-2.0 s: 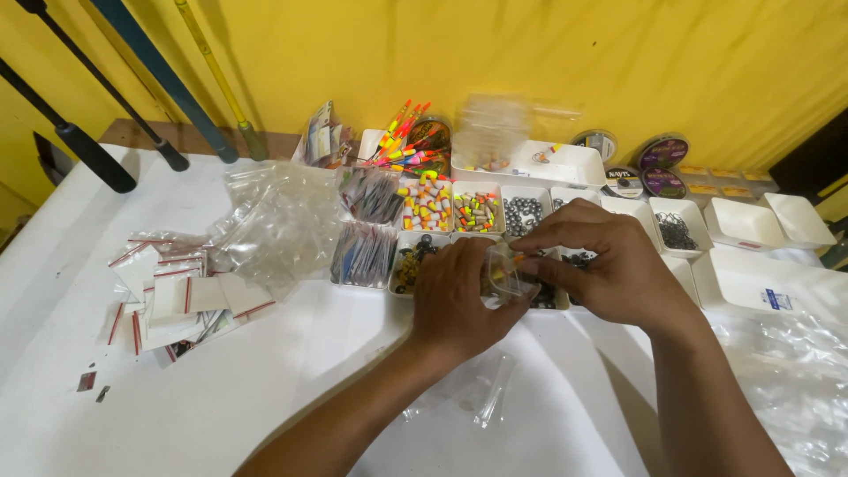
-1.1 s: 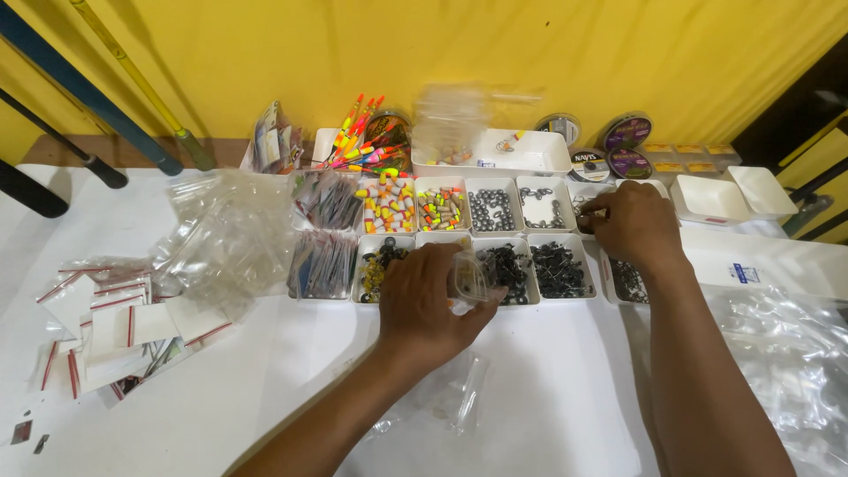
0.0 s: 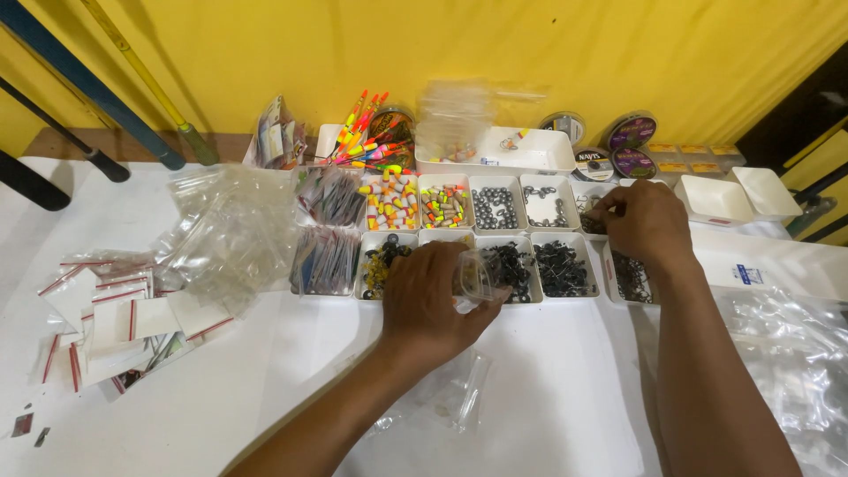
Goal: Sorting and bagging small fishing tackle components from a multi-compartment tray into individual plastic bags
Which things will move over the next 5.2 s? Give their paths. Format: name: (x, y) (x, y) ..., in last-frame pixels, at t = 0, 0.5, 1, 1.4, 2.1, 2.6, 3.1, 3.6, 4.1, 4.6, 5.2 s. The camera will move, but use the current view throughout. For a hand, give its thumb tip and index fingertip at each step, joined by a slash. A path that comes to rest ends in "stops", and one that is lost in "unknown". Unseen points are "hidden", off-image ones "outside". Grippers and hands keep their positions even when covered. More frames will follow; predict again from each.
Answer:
small clear zip bag: (473, 278) (473, 279) (474, 281) (476, 282) (459, 277) (470, 270) (486, 223) (533, 123) (524, 119) (521, 115) (522, 124)
small metal fishing hook: hidden (604, 203) (544, 219) (485, 264) hidden hidden hidden hidden hidden hidden hidden
left hand: (501, 294)/(468, 255) (499, 297)/(468, 257) (501, 297)/(469, 252) (506, 302)/(468, 248) (522, 313)/(452, 242) (449, 247)/(452, 244) (428, 234)/(429, 213) (421, 224)/(418, 221) (431, 231)/(430, 229) (435, 230)/(430, 228) (488, 281)/(477, 264)
right hand: (602, 213)/(600, 213) (611, 194)/(619, 205) (549, 210)/(557, 213) (493, 262)/(493, 263) (481, 300)/(482, 276) (501, 263)/(507, 213) (523, 235)/(524, 221) (564, 139)/(569, 133) (547, 129)/(546, 125) (529, 134)/(558, 115) (552, 168)/(569, 159)

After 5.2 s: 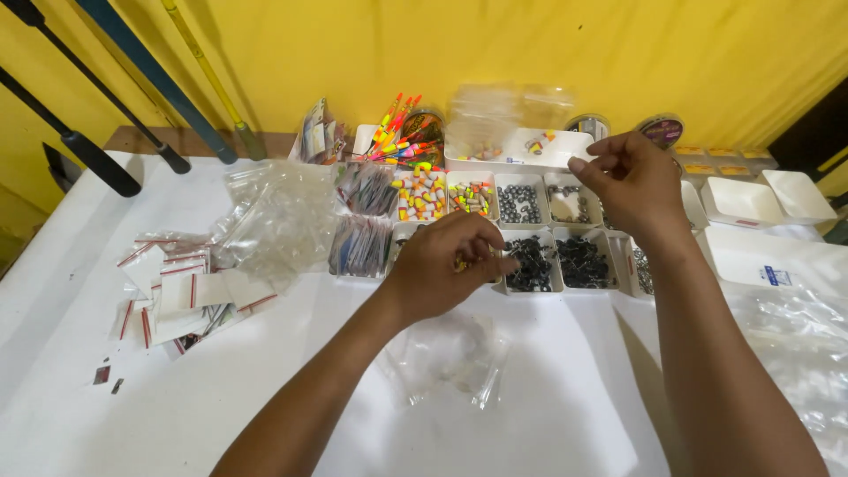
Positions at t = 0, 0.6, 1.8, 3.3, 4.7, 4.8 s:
small clear zip bag: (461, 364) (482, 359) (517, 256) (514, 276) (532, 265) (532, 265)
left hand: (511, 262)/(501, 247) (497, 388)/(517, 331) (552, 311)/(511, 201) (528, 298)/(514, 238) (497, 278)/(516, 211) (496, 282)/(517, 213)
right hand: (576, 164)/(593, 155) (564, 210)/(572, 197) (535, 245)/(541, 255) (530, 250)/(542, 290) (544, 270)/(543, 271) (535, 277)/(549, 273)

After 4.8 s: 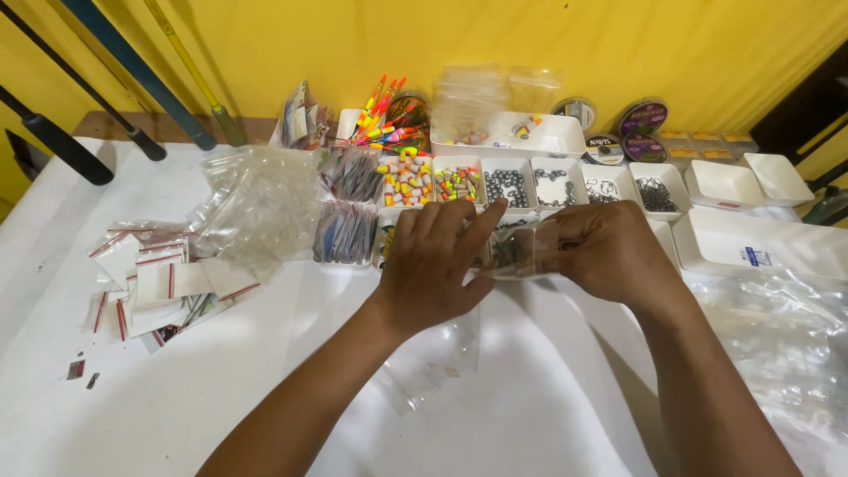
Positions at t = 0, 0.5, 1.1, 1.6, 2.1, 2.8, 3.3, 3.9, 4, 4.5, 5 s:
small clear zip bag: (517, 250) (508, 245) (503, 251) (496, 262) (490, 268) (502, 302) (499, 293) (492, 279) (489, 272) (485, 259) (485, 264)
small gray sinker bead: hidden hidden hidden hidden hidden hidden hidden (543, 198) (549, 188) (491, 256) hidden
left hand: (481, 269)/(502, 198) (474, 255)/(459, 208) (512, 260)/(495, 202) (515, 275)/(500, 223) (514, 284)/(492, 233) (529, 297)/(515, 264) (525, 288)/(509, 251) (518, 279)/(501, 242) (517, 276)/(497, 238) (511, 276)/(485, 229) (505, 271)/(482, 240)
right hand: (520, 263)/(535, 258) (509, 256)/(548, 266) (499, 266)/(512, 260) (494, 274)/(509, 270) (513, 258)/(503, 256) (598, 195)/(593, 186) (548, 199)/(545, 194) (544, 199)/(548, 195) (554, 189)/(558, 182) (501, 259)/(498, 254) (471, 190)/(471, 189)

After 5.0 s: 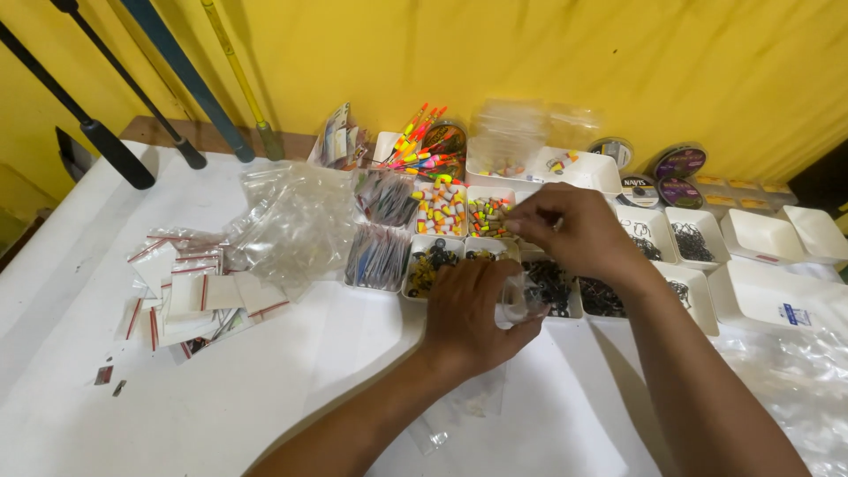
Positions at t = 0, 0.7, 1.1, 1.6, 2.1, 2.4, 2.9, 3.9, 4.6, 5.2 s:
small clear zip bag: (518, 302) (508, 288) (506, 287) (511, 289) (519, 298) (520, 301) (523, 301) stops
small yellow and white foam float: hidden (451, 208) (507, 191) (521, 271) hidden hidden hidden hidden hidden hidden
small metal fishing hook: hidden hidden hidden hidden hidden hidden hidden (656, 230) (567, 276) (529, 288)
left hand: (538, 311)/(517, 277) (535, 294)/(508, 263) (537, 293)/(506, 260) (539, 303)/(512, 257) (553, 312)/(524, 267) (553, 312)/(526, 269) (555, 311)/(524, 267) (553, 312)/(525, 269) (563, 317)/(529, 266) (568, 320)/(523, 263)
right hand: (508, 225)/(508, 223) (453, 212)/(459, 205) (508, 201)/(512, 189) (530, 284)/(524, 265) (657, 227)/(655, 224) (656, 244)/(654, 242) (652, 256)/(653, 253) (662, 224)/(666, 237) (576, 267)/(579, 272) (543, 284)/(530, 292)

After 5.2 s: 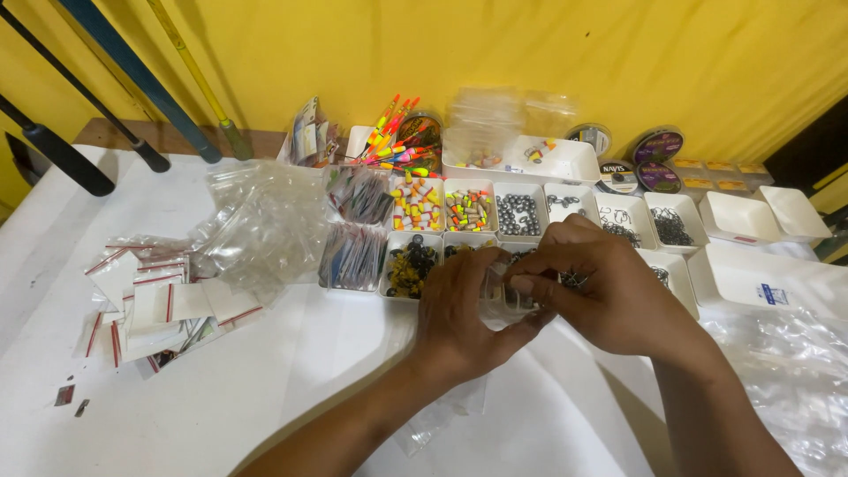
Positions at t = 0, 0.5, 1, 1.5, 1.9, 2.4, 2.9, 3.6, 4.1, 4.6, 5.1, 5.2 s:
small clear zip bag: (506, 295) (504, 277) (498, 267) (591, 153) (564, 129) (546, 130) stops
small clear zip bag: hidden hidden hidden hidden hidden (437, 385) (437, 385) (444, 388) (464, 362) (518, 274) (524, 268) (525, 271)
small yellow and white foam float: hidden hidden (473, 292) (560, 168) (555, 146) (525, 153) stops
left hand: (547, 312)/(501, 256) (537, 296)/(497, 247) (468, 243)/(474, 245) (462, 237)/(446, 219) (451, 232)/(441, 219) (448, 229)/(445, 225) (503, 248)/(489, 248) (448, 380)/(470, 336) (479, 329)/(478, 324) (478, 255)/(473, 255) (501, 279)/(472, 216) (503, 280)/(473, 217)
right hand: (520, 278)/(507, 286) (537, 280)/(530, 266) (503, 285)/(509, 266) (599, 165)/(599, 167) (578, 136)/(589, 131) (555, 150)/(576, 133) (576, 154)/(612, 132) (580, 213)/(605, 194) (558, 260)/(562, 230) (602, 264)/(545, 264) (567, 277)/(568, 236) (569, 278)/(570, 239)

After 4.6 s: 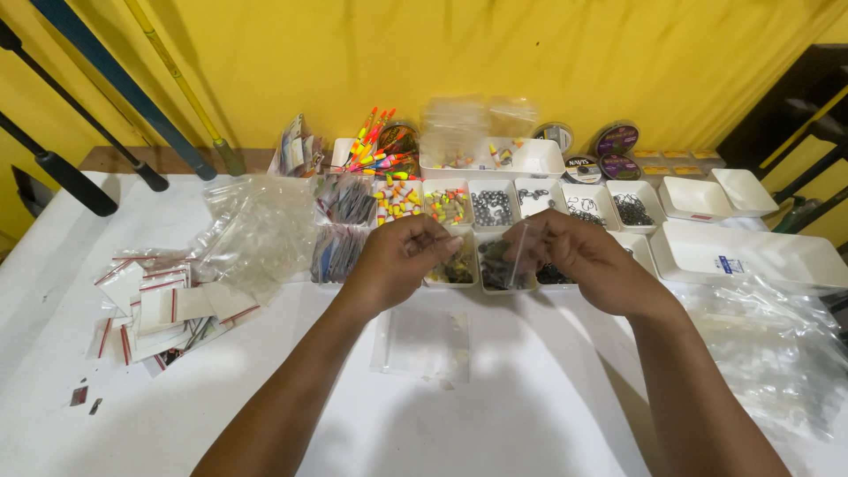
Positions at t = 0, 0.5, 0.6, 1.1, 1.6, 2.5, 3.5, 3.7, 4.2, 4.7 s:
small clear zip bag: (484, 254) (491, 250) (492, 252) (496, 256) (496, 257) (500, 280) (494, 272) (479, 273) (485, 290) (488, 285)
left hand: (450, 243)/(447, 244) (471, 261)/(443, 209) (472, 262)/(444, 209) (479, 271)/(454, 207) (504, 290)/(485, 213) (486, 274)/(500, 264) (509, 287)/(504, 235) (481, 273)/(477, 225) (512, 310)/(485, 246) (517, 300)/(486, 254)
right hand: (551, 236)/(508, 244) (532, 257)/(530, 221) (534, 257)/(532, 223) (529, 252)/(527, 225) (531, 245)/(526, 226) (476, 288)/(480, 297) (474, 278)/(470, 273) (474, 278)/(470, 259) (492, 298)/(479, 276) (505, 282)/(506, 290)

